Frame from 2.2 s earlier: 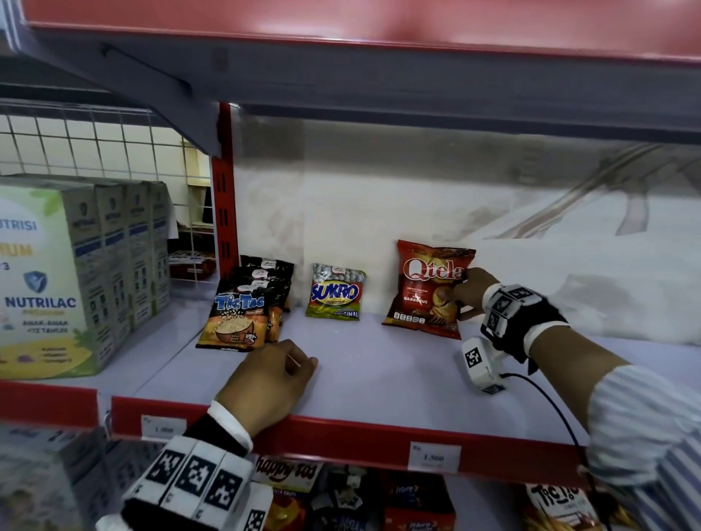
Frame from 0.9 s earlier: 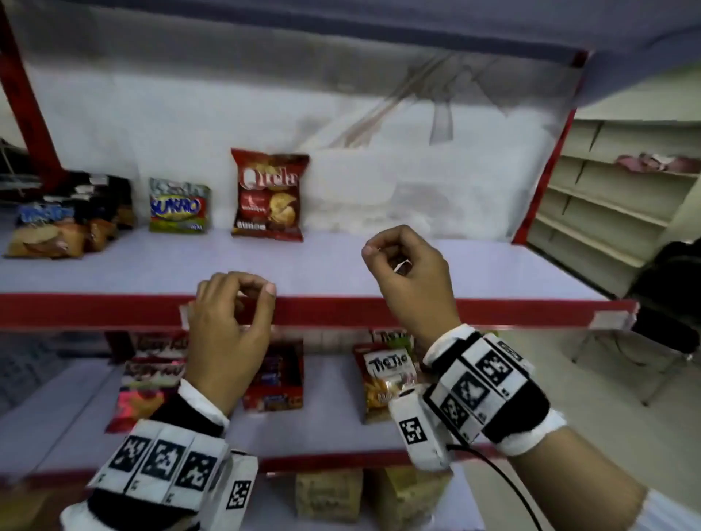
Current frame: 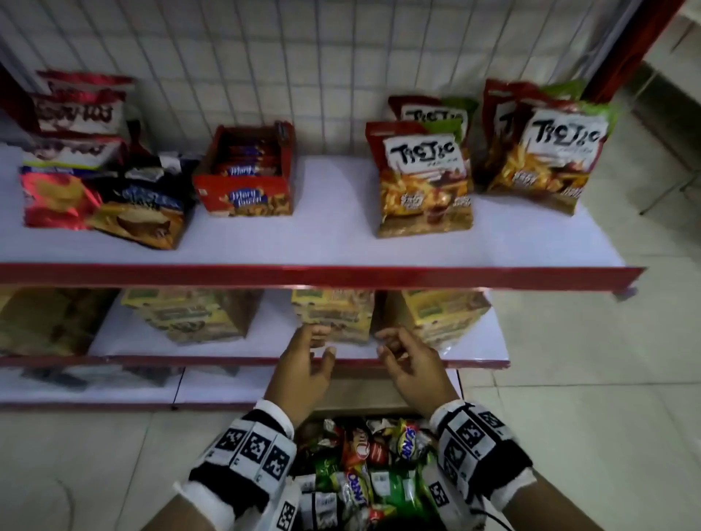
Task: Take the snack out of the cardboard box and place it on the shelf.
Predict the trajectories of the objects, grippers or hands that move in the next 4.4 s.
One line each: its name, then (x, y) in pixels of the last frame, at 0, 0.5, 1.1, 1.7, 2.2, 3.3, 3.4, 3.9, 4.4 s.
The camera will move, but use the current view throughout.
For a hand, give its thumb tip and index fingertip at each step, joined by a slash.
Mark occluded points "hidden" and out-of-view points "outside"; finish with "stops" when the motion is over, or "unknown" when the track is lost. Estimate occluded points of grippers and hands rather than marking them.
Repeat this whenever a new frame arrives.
black Tic Tac snack packet: hidden (306, 477) (296, 505) (293, 487) (291, 472) (293, 482) (293, 488) (300, 475) (298, 477)
black Tic Tac snack packet: (319, 509) (319, 509) (319, 509) hidden hidden (333, 438) (328, 440) (331, 420) (326, 423)
left hand: (332, 346)/(329, 328) (335, 411)/(335, 404) (299, 411)/(299, 411) (297, 427)/(311, 425) (294, 429)/(296, 409) (306, 447)/(308, 413) (315, 454)/(315, 428) (319, 446)/(316, 410) (316, 448)/(309, 412)
right hand: (380, 348)/(375, 339) (353, 424)/(345, 419) (304, 481)/(303, 468) (316, 458)/(316, 446) (312, 444)/(313, 433) (332, 436)/(340, 436) (329, 446)/(333, 438) (331, 450)/(337, 428) (351, 484)/(339, 466)

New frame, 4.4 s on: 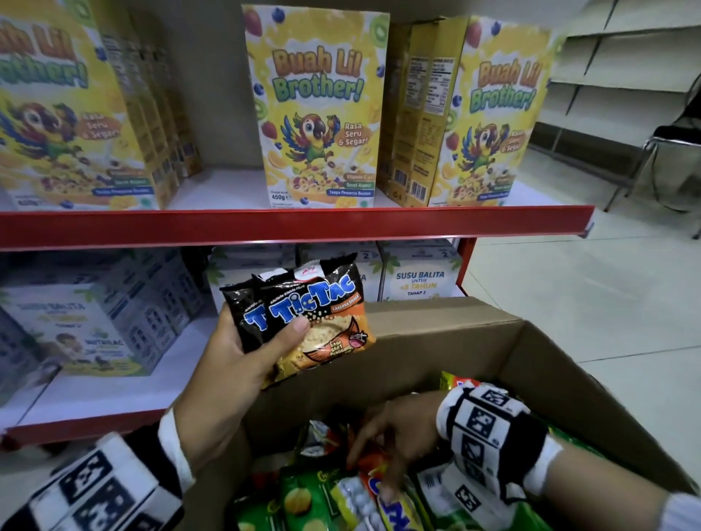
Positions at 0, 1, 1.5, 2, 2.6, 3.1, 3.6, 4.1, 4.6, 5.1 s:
black Tic Tac snack packet: (254, 320) (218, 307) (226, 305) (226, 301) (244, 178) outside hidden hidden hidden hidden
black Tic Tac snack packet: (318, 314) (278, 291) (279, 299) (279, 304) (292, 196) outside hidden hidden hidden hidden
yellow Sukro snack packet: (378, 501) (343, 298) (339, 309) (345, 308) (365, 202) outside hidden hidden hidden hidden
left hand: (301, 329)/(280, 286) (289, 310)/(291, 284) (286, 310)/(296, 286) (282, 306)/(292, 281) (294, 204)/(291, 175) outside unknown
right hand: (381, 492)/(349, 466) (362, 295)/(351, 273) (340, 321)/(349, 268) (346, 321)/(346, 276) (356, 216)/(376, 163) outside unknown

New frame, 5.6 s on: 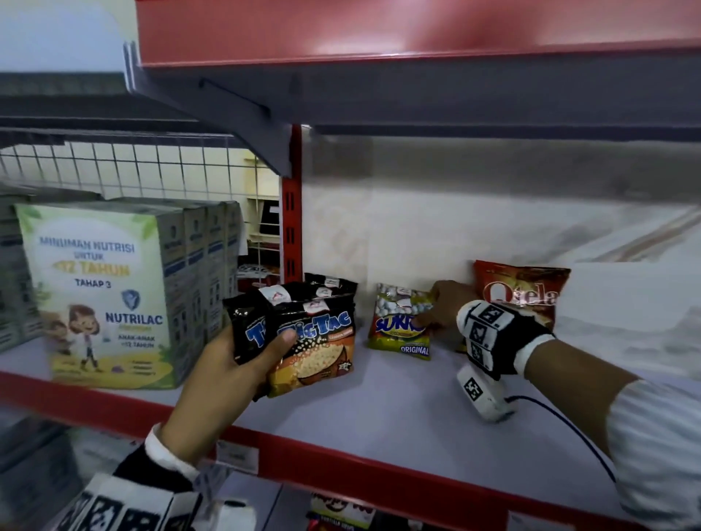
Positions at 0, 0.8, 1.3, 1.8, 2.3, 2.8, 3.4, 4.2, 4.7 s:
black Tic Tac snack packet: (252, 326) (194, 329) (243, 337) (295, 374) (326, 398) (326, 398) hidden hidden hidden
black Tic Tac snack packet: (312, 344) (299, 353) (312, 357) (312, 357) hidden hidden hidden hidden hidden
left hand: (288, 334)/(282, 322) (213, 315)/(207, 294) (252, 357)/(244, 317) (261, 370)/(247, 342) (338, 342)/(335, 336) outside outside outside outside
right hand: (411, 324)/(433, 300) (312, 344)/(317, 323) (272, 303)/(275, 279) (314, 355)/(319, 322) (397, 301)/(408, 291) outside outside outside outside

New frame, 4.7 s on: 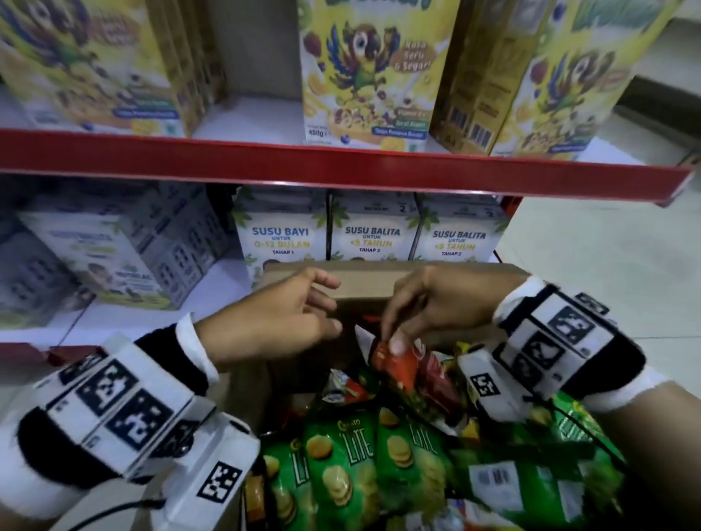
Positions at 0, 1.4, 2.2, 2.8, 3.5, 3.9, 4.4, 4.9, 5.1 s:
red Qtela chip bag: (414, 378) (276, 239) (262, 207) (298, 177) (197, 142) (215, 160) (286, 171) (257, 165) (243, 163)
green Chitato Lite chip bag: (343, 465) (343, 465) (357, 244) (345, 286) (268, 241) (284, 252) (297, 275) (290, 261) (294, 254)
green Chitato Lite chip bag: (411, 460) (411, 460) (411, 460) (411, 460) (383, 431) (486, 265) (415, 306) (410, 289) (410, 262)
left hand: (352, 323)/(345, 284) (272, 244)/(247, 206) (279, 246)/(257, 192) (329, 293)/(305, 216) (249, 235)/(221, 187) (260, 246)/(241, 199) (319, 270)/(298, 200) (289, 256)/(269, 195) (290, 250)/(263, 189)
right hand: (385, 350)/(378, 339) (360, 443)/(332, 388) (416, 265)/(395, 205) (400, 228)/(393, 182) (411, 396)/(404, 379) (540, 206)/(495, 146) (401, 180)/(378, 170) (430, 249)/(426, 227) (446, 205)/(427, 174)

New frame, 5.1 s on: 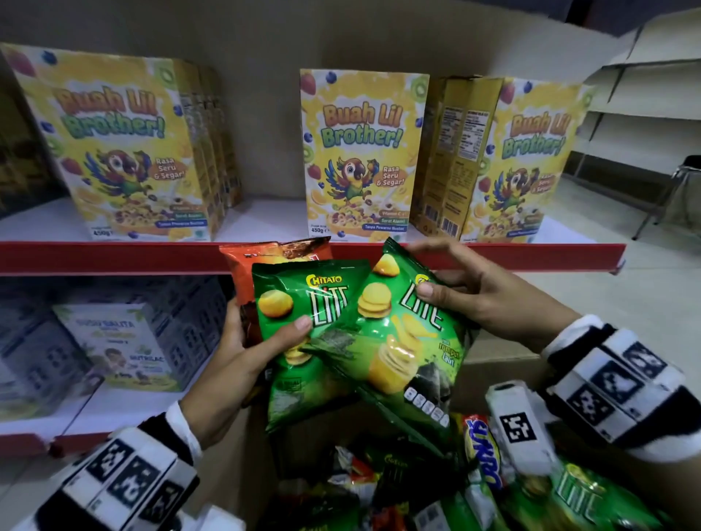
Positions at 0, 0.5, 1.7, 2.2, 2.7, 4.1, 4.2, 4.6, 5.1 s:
red Qtela chip bag: (263, 263) (260, 253) (258, 261) (269, 262) (297, 194) hidden hidden hidden hidden
green Chitato Lite chip bag: (305, 334) (295, 323) (296, 342) (308, 345) (340, 248) hidden hidden hidden hidden
green Chitato Lite chip bag: (396, 339) (384, 324) (394, 343) (392, 351) (426, 238) hidden hidden hidden outside
left hand: (302, 332)/(278, 281) (294, 324)/(274, 276) (306, 322)/(289, 279) (300, 333)/(297, 275) (352, 231)/(321, 194) unknown
right hand: (423, 290)/(407, 265) (441, 341)/(411, 252) (405, 286)/(385, 286) (405, 293)/(381, 289) (450, 197)/(415, 205) unknown

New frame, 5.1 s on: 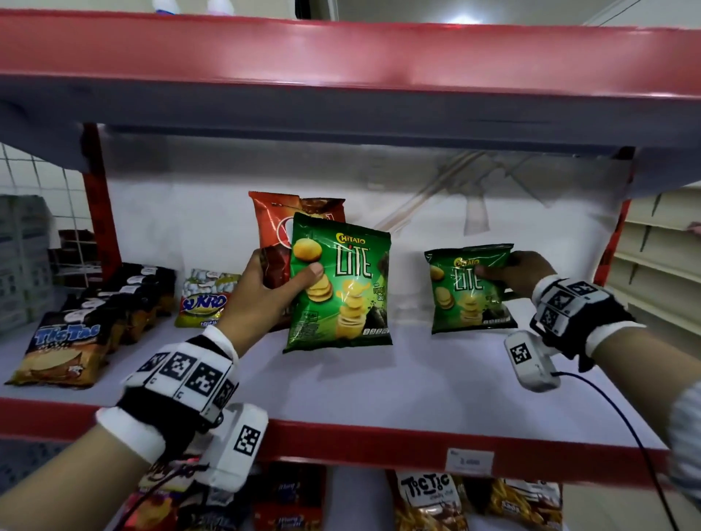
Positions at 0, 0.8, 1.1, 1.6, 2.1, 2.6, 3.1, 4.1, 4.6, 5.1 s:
red Qtela chip bag: (276, 297) (276, 297) (276, 297) (276, 297) (276, 297) (276, 297) (276, 297) (278, 282) (284, 279) (284, 279)
red Qtela chip bag: (280, 239) (291, 215) (298, 206) (255, 221) (252, 235) (273, 238) (283, 308) (349, 293) stops
green Chitato Lite chip bag: (340, 285) (327, 249) (336, 237) (330, 288) (448, 304) (405, 296) (405, 296) (405, 296) (417, 311) (456, 316)
green Chitato Lite chip bag: (471, 288) (461, 297) (461, 268) stops
left hand: (315, 269)/(299, 246) (325, 240)/(321, 223) (336, 226)/(325, 210) (270, 218)/(268, 207) (253, 227)/(254, 219) (275, 235)/(280, 229) (257, 282)/(243, 283) (295, 295)/(282, 282) (318, 289)/(301, 270) (353, 306)/(333, 288)
right hand: (474, 268)/(486, 270) (477, 288)/(493, 300) (410, 226)/(416, 228) (344, 293)/(367, 273) (448, 313)/(473, 294) (366, 253)/(401, 224) (295, 326)/(315, 294) (360, 305)/(388, 288) (407, 290)/(428, 275) (467, 329)/(494, 318)

